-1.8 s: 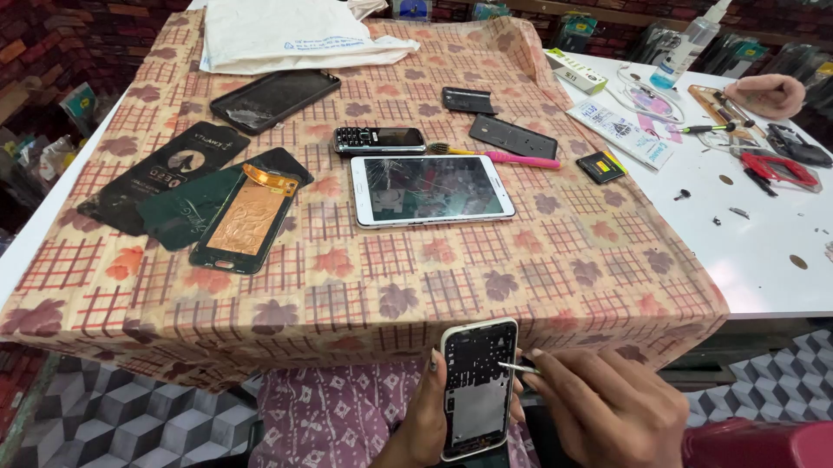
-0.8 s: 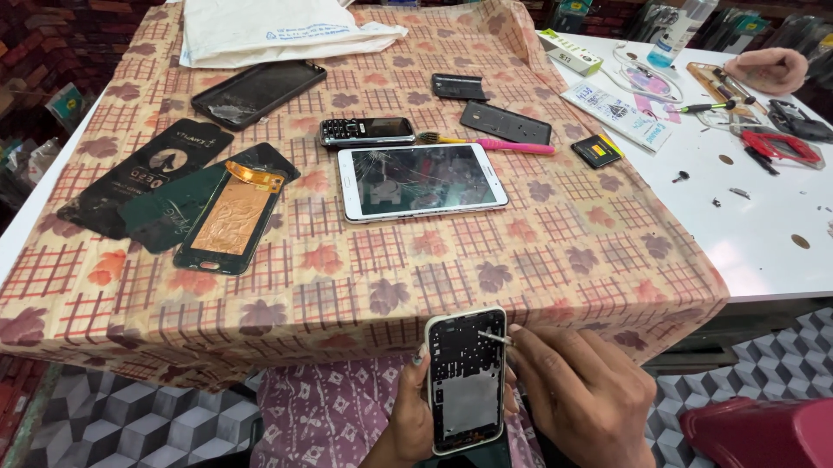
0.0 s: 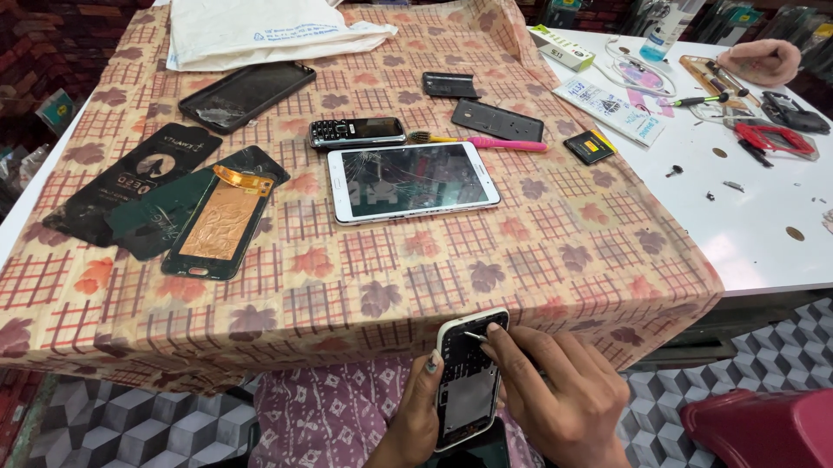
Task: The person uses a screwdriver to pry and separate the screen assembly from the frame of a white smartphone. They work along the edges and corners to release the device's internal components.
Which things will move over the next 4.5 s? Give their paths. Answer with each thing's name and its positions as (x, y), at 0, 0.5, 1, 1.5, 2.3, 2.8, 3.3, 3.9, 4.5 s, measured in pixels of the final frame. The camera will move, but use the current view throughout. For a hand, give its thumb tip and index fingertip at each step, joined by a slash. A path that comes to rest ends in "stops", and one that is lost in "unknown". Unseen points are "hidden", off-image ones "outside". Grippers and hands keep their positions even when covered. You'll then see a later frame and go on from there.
white smartphone frame: (469, 380) (461, 371) (453, 358) (437, 367) (426, 366) stops
black and green screwdriver: (488, 341) (479, 344) (479, 322) (446, 302) (437, 275) (442, 259) (424, 290) (468, 293) (464, 292)
left hand: (428, 357)/(461, 355) (435, 385)/(435, 355) (415, 348)/(449, 342) (394, 338)/(455, 354) (388, 329)/(451, 334) (387, 328)/(453, 337) (387, 320)/(453, 332) (385, 329)/(455, 327) (386, 326)/(457, 327)
right hand: (489, 344)/(496, 322) (473, 343)/(488, 336) (474, 326)/(493, 316) (469, 305)/(459, 306) (431, 293)/(439, 282) (432, 287)/(428, 276) (434, 286)/(460, 282) (500, 309)/(489, 298) (494, 284)/(495, 291)

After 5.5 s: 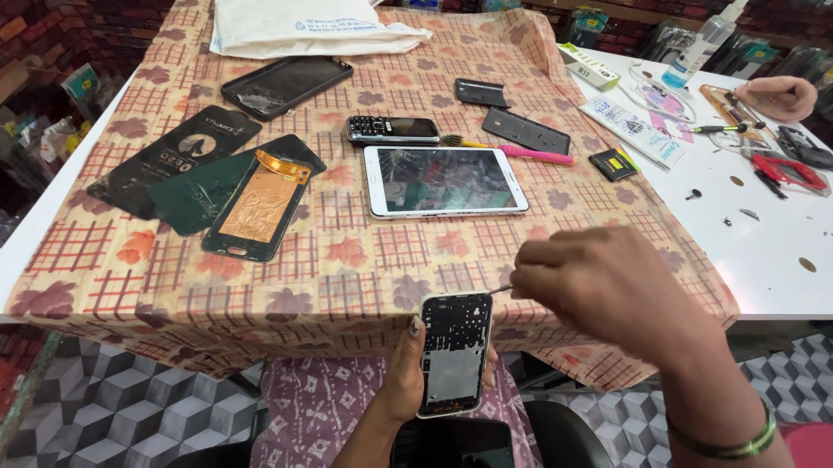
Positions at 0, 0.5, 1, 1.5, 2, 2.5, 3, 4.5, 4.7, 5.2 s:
black and green screwdriver: (509, 289) (553, 292) (529, 290) (520, 304) (526, 311) (544, 316) (531, 319) (529, 303) (522, 298) (531, 317)
left hand: (417, 321)/(484, 321) (423, 326)/(486, 322) (416, 321)/(485, 325) (416, 319)/(485, 324) (413, 317)/(488, 317) (419, 322)/(491, 314) (416, 321)/(489, 319) (433, 325)/(488, 334) (425, 326)/(494, 339) (413, 330)/(500, 324)
right hand: (526, 277)/(527, 285) (534, 308)/(527, 309) (527, 291)/(532, 289) (524, 299)/(530, 305) (543, 329)/(538, 316) (546, 320)/(552, 312) (531, 333)/(540, 326) (532, 309)/(529, 298) (519, 308)/(518, 300) (527, 321)/(527, 305)

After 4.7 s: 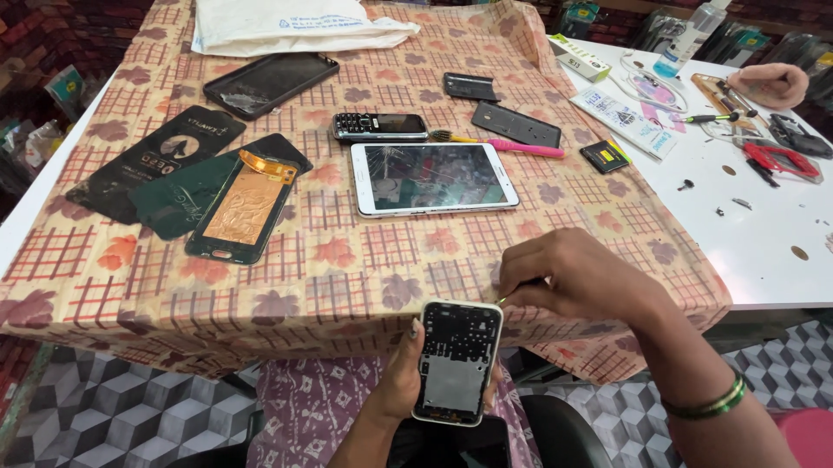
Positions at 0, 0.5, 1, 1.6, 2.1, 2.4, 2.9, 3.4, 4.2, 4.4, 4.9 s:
white smartphone frame: (457, 363) (460, 352) (463, 348) (464, 353) (459, 358) (460, 360) (454, 350) (437, 342) (449, 335) (441, 333) (441, 332)
black and green screwdriver: (510, 292) (521, 312) (533, 332) (529, 327) (496, 364) (498, 362) (519, 352) (505, 361) (563, 356) (545, 257) (461, 240)
left hand: (414, 323)/(485, 335) (401, 329)/(490, 320) (410, 350)/(471, 320) (415, 348)/(470, 327) (414, 340)/(465, 324) (426, 343)/(457, 320) (402, 363)/(459, 322) (314, 345)/(424, 284) (387, 370)/(440, 274) (388, 378)/(437, 280) (391, 359)/(437, 285)
right hand: (508, 303)/(506, 295) (516, 316)/(515, 300) (496, 314)/(498, 293) (491, 315)/(497, 287) (478, 317)/(466, 288) (474, 319)/(478, 295) (469, 363)/(499, 300) (463, 383)/(458, 292) (519, 331)/(530, 289) (542, 258)/(539, 233) (457, 256)/(445, 228)

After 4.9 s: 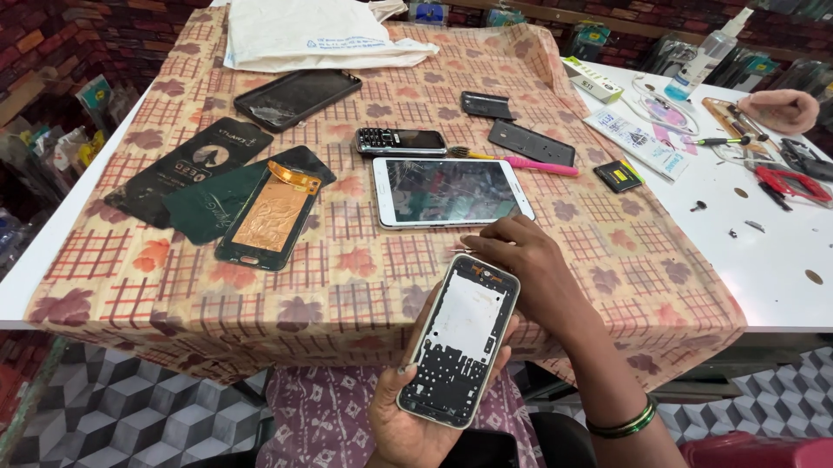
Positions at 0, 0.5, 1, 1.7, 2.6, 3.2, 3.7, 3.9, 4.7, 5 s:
white smartphone frame: (461, 341) (457, 342) (459, 343) (464, 346) (469, 348) (474, 344) (466, 346) (467, 347) (470, 344) (497, 356)
black and green screwdriver: (479, 252) (513, 267) stops
left hand: (412, 365)/(456, 295) (415, 386)/(448, 299) (433, 387)/(446, 322) (427, 369)/(472, 334) (438, 369)/(451, 307) (455, 372)/(454, 308) (430, 370)/(450, 314) (430, 371)/(451, 314) (455, 372)/(456, 312) (514, 412)/(460, 317)
right hand: (475, 268)/(464, 240) (495, 356)/(502, 328) (458, 431)/(473, 380) (459, 449)/(468, 389) (457, 431)/(468, 407) (462, 417)/(489, 358) (475, 424)/(482, 380) (467, 428)/(481, 387) (479, 417)/(476, 379) (509, 422)/(502, 367)

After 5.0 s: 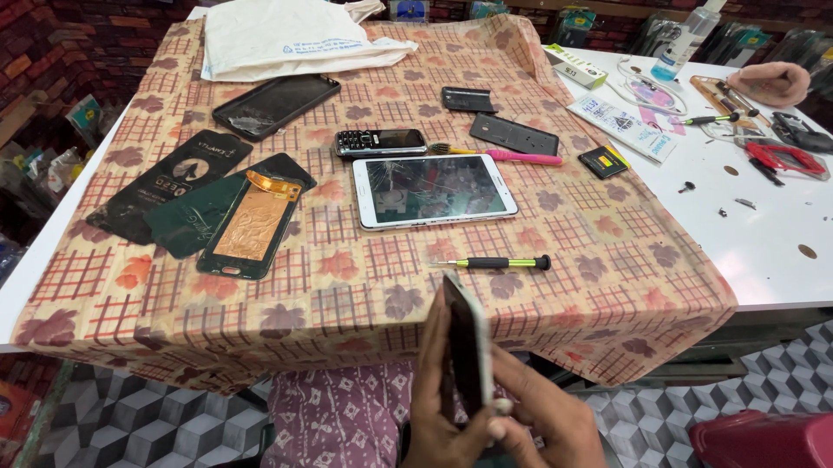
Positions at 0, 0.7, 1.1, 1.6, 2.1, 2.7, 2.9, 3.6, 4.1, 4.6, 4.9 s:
white smartphone frame: (479, 351) (471, 352) (485, 351) (487, 353) (461, 376) (450, 377) (454, 376) (451, 371) (433, 377) stops
black phone back cover with camera hole: (462, 348) (474, 355) (487, 355) (490, 356) (477, 378) (464, 373) (467, 372) (494, 353) (595, 257) (450, 197) (459, 202)
left hand: (494, 406)/(439, 314) (445, 356)/(452, 346) (450, 355)/(457, 351) (452, 360)/(456, 356) (432, 356)/(476, 339) (433, 365)/(471, 323) (443, 366)/(465, 319) (464, 388)/(450, 322) (391, 369)/(421, 312) (376, 368)/(428, 314) (367, 370)/(425, 315)
right hand: (493, 416)/(486, 362) (511, 357)/(500, 331) (510, 351)/(506, 323) (517, 347)/(504, 323) (492, 362)/(499, 341) (483, 426)/(477, 355) (483, 430)/(481, 351) (528, 412)/(530, 336) (613, 296)/(631, 267) (499, 249)/(454, 194) (493, 251)/(489, 233)

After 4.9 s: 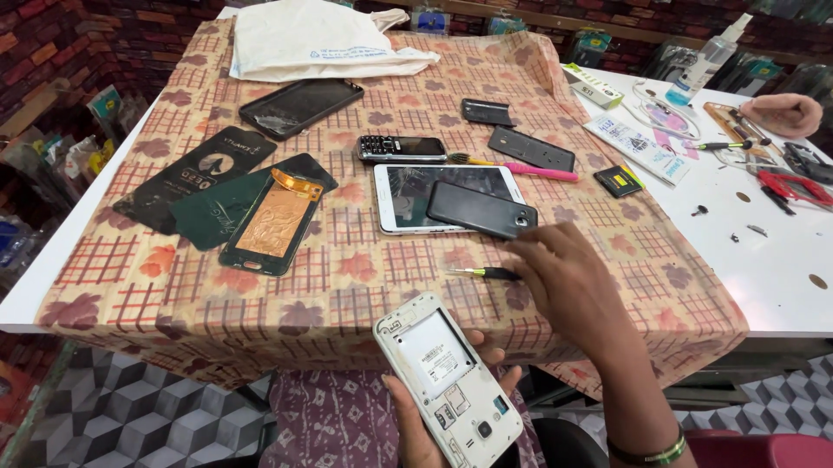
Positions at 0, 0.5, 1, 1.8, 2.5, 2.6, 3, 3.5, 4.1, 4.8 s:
white smartphone frame: (448, 381) (442, 366) (437, 358) (469, 365) (482, 375) (482, 375) (480, 374) (486, 377) (486, 377) (507, 410)
black and green screwdriver: (501, 273) (542, 281) (519, 421) (501, 378) (514, 382) (515, 380) (529, 389) (518, 387) (517, 378) (535, 406)
left hand: (383, 374)/(441, 322) (378, 367)/(434, 313) (378, 352)/(443, 308) (414, 345)/(488, 321) (436, 355)/(488, 347) (436, 356)/(487, 348) (429, 350)/(505, 342) (436, 350)/(510, 340) (440, 357)/(489, 350) (457, 364)/(501, 359)
right hand: (513, 263)/(510, 245) (545, 294)/(552, 273) (533, 433)/(530, 401) (512, 398)/(518, 362) (518, 395)/(522, 361) (523, 393)/(519, 364) (537, 400)/(541, 365) (527, 399)/(529, 366) (517, 388)/(516, 348) (560, 445)/(548, 397)

